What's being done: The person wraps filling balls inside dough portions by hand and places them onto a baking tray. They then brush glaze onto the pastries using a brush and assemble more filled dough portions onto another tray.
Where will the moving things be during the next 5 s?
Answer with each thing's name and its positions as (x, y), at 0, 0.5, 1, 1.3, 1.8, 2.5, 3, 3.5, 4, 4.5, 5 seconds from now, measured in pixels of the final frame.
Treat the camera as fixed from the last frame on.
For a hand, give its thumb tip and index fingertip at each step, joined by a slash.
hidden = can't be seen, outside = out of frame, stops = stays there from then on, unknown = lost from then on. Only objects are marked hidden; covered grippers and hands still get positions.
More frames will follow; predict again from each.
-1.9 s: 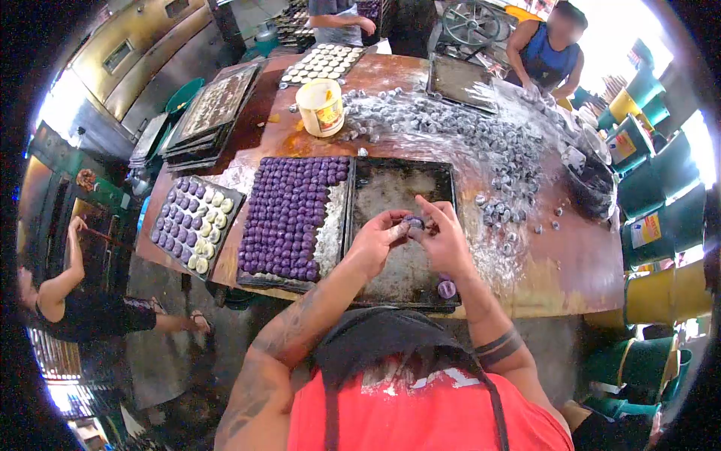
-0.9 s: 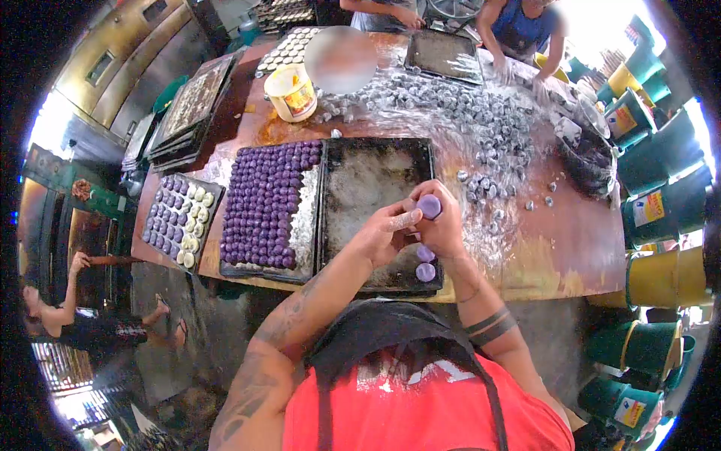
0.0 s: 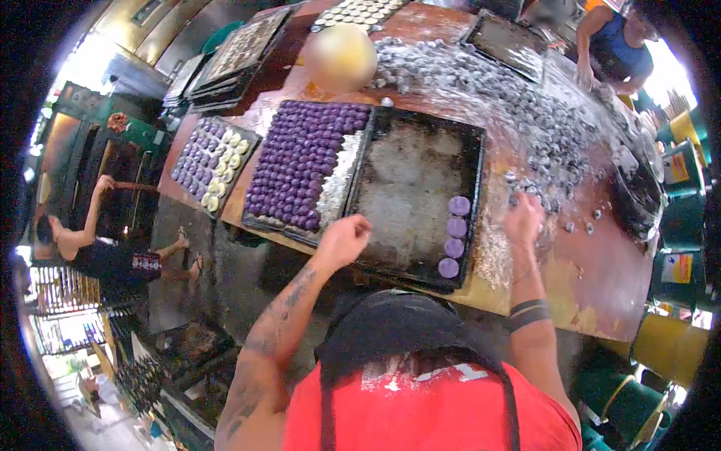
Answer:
purple dough pastry: hidden (381, 191) (429, 185) (447, 170) (455, 201) (461, 191) (464, 185) stops
purple dough pastry: hidden hidden hidden hidden hidden hidden hidden (379, 180) (402, 172) (439, 198) (466, 177)
floured filling ball: hidden hidden hidden hidden hidden hidden (517, 194) (382, 183) hidden hidden hidden
left hand: (368, 234)/(364, 229) (376, 187)/(377, 179) (417, 185)/(425, 171) (434, 182)/(434, 164) (452, 206)/(461, 197) (394, 224)/(393, 207) (315, 223)/(310, 219) (381, 183)/(389, 172) (380, 177)/(384, 163) (440, 191)/(447, 182) (446, 206)/(443, 181)
right hand: (513, 204)/(515, 194) (422, 201)/(423, 187) (422, 195)/(426, 179) (445, 180)/(452, 165) (440, 204)/(451, 187) (452, 200)/(462, 176) (512, 197)/(513, 189) (380, 188)/(386, 171) (397, 176)/(405, 165) (421, 202)/(430, 183) (473, 174)/(473, 169)

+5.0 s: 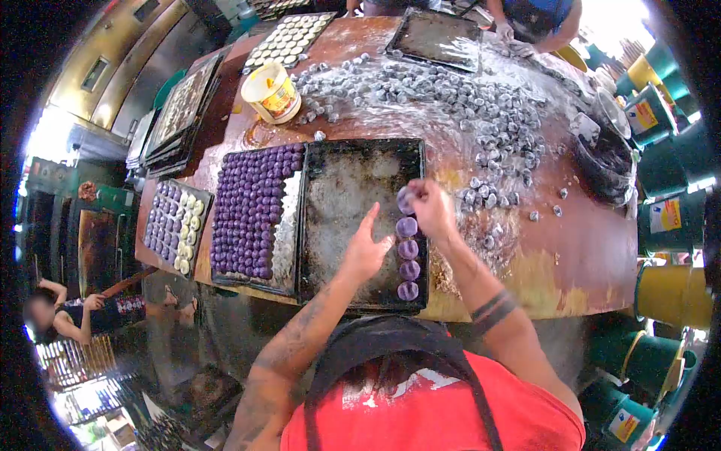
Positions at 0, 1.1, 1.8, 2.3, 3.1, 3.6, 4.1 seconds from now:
purple dough pastry: (406, 197) (407, 183) stops
purple dough pastry: hidden hidden (310, 227) (309, 208) (395, 182) (405, 164) (405, 164)
left hand: (387, 235)/(380, 209) (269, 213)/(269, 209) (306, 230)/(309, 216) (310, 204)/(317, 191) (376, 234)/(365, 188) (322, 235)/(328, 225) (329, 204)/(331, 190)
right hand: (411, 193)/(411, 187) (485, 227)/(481, 236) (319, 236)/(322, 219) (323, 223)/(307, 202) (400, 178)/(401, 174) (424, 169)/(428, 161) (366, 209)/(365, 195)

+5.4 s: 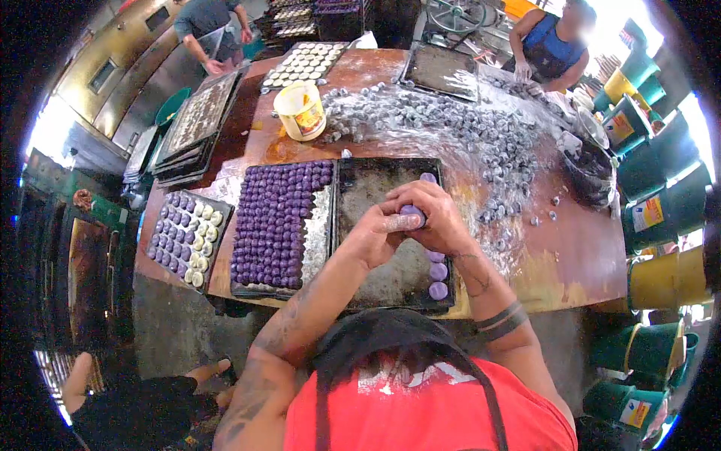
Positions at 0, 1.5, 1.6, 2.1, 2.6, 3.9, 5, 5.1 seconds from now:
purple dough pastry: (411, 215) (418, 293) stops
purple dough pastry: hidden (313, 203) (340, 212) (381, 234) (387, 210) (418, 268) (413, 276) (413, 276)
left hand: (414, 218)/(419, 204) (315, 208)/(314, 202) (343, 214)/(341, 208) (378, 230)/(376, 218) (386, 211)/(381, 197) (405, 268)/(405, 256) (380, 222)/(381, 208) (377, 220)/(376, 204)
right hand: (402, 224)/(401, 203) (501, 254)/(496, 252) (458, 241)/(455, 242) (393, 235)/(392, 218) (402, 208)/(398, 190) (430, 277)/(423, 259) (393, 222)/(389, 209) (389, 224)/(386, 208)

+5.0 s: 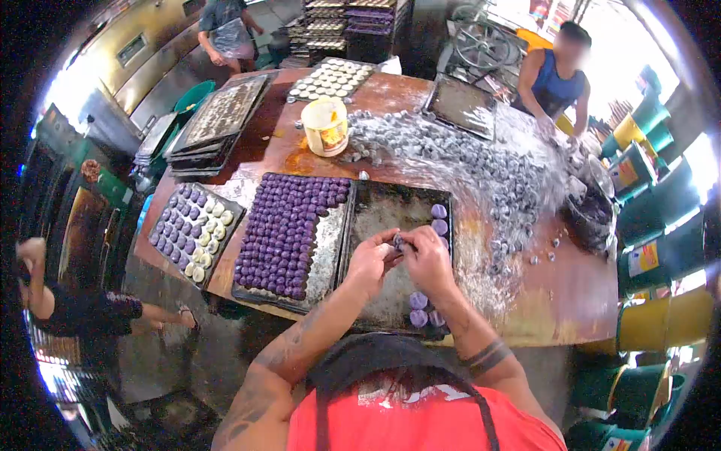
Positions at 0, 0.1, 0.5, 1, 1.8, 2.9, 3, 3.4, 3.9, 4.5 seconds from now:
purple dough pastry: (395, 242) (399, 245) (415, 226) (422, 246) hidden (417, 284) stops
purple dough pastry: hidden hidden hidden hidden hidden (402, 241) (400, 244) (432, 234) (428, 252) (422, 262)
left hand: (393, 246)/(396, 233) (392, 244)/(392, 228) (403, 230)/(403, 222) (425, 247)/(427, 238) (389, 274)/(388, 254) (400, 243)/(402, 233) (398, 243)/(401, 233) (421, 238)/(422, 230) (432, 253)/(427, 238) (412, 274)/(408, 246)
right hand: (407, 248)/(405, 235) (404, 250)/(404, 233) (416, 231)/(417, 219) (408, 259)/(411, 233) (419, 293)/(422, 270) (407, 249)/(411, 235) (400, 250)/(403, 237) (426, 237)/(427, 230) (417, 264)/(423, 246) (427, 263)/(426, 254)

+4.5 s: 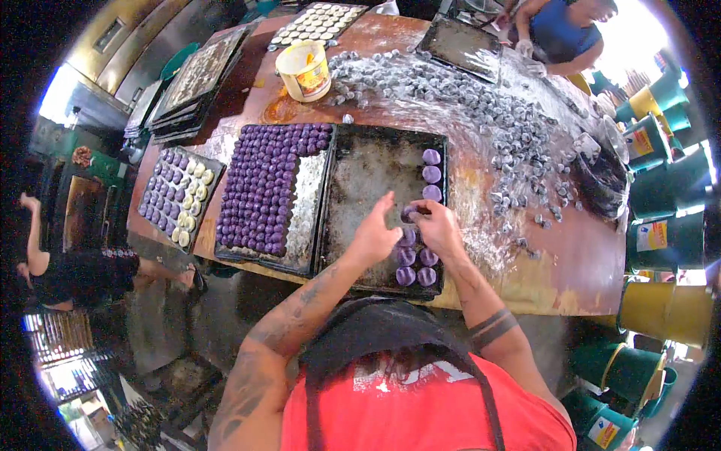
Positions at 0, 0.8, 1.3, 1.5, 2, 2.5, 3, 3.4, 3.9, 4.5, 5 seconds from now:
purple dough pastry: hidden hidden (360, 183) (373, 194) (392, 174) (397, 197) (398, 215) (401, 206) (405, 195) stops
purple dough pastry: hidden hidden hidden hidden hidden hidden hidden hidden hidden (364, 206) (402, 196)
floured filling ball: hidden (509, 217) (400, 194) (376, 194) hidden hidden hidden hidden hidden hidden hidden
floured filling ball: hidden hidden hidden hidden hidden hidden hidden hidden (505, 234) (369, 208) hidden
left hand: (396, 228)/(392, 196) (309, 154)/(309, 148) (357, 183)/(359, 173) (365, 196)/(369, 185) (379, 176)/(380, 167) (394, 189)/(399, 179) (391, 228)/(389, 203) (365, 233)/(360, 214) (303, 152)/(301, 148) (364, 202)/(364, 194) (389, 202)/(389, 189)
right hand: (415, 215)/(414, 204) (512, 214)/(514, 207) (397, 201)/(399, 192) (377, 199)/(375, 186) (390, 180)/(393, 170) (373, 211)/(380, 180) (399, 215)/(400, 212) (397, 209)/(401, 192) (506, 238)/(506, 230) (373, 210)/(374, 197) (397, 195)/(397, 190)

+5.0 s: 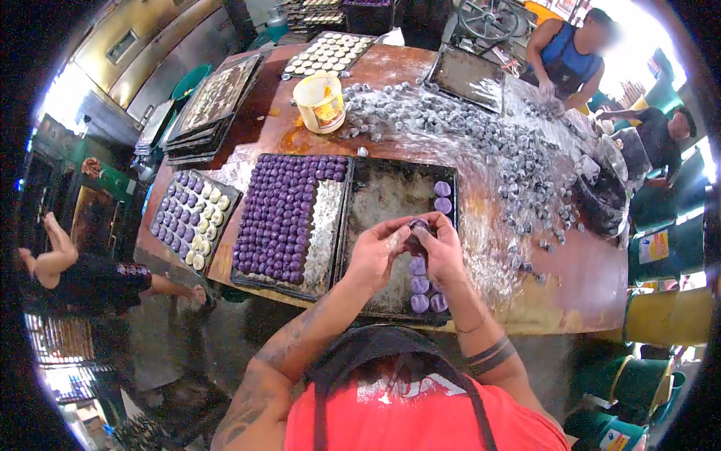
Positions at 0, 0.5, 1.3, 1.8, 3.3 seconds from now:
purple dough pastry: (418, 228) (416, 228) (420, 203) (419, 206) hidden
purple dough pastry: hidden hidden hidden (311, 191) (414, 208)
left hand: (408, 234)/(407, 222) (414, 228)/(411, 216) (391, 253)/(389, 217) (309, 196)/(304, 195) (409, 207)/(411, 197)
right hand: (415, 227)/(414, 223) (413, 243)/(413, 222) (423, 203)/(428, 192) (513, 227)/(517, 220) (424, 226)/(420, 205)

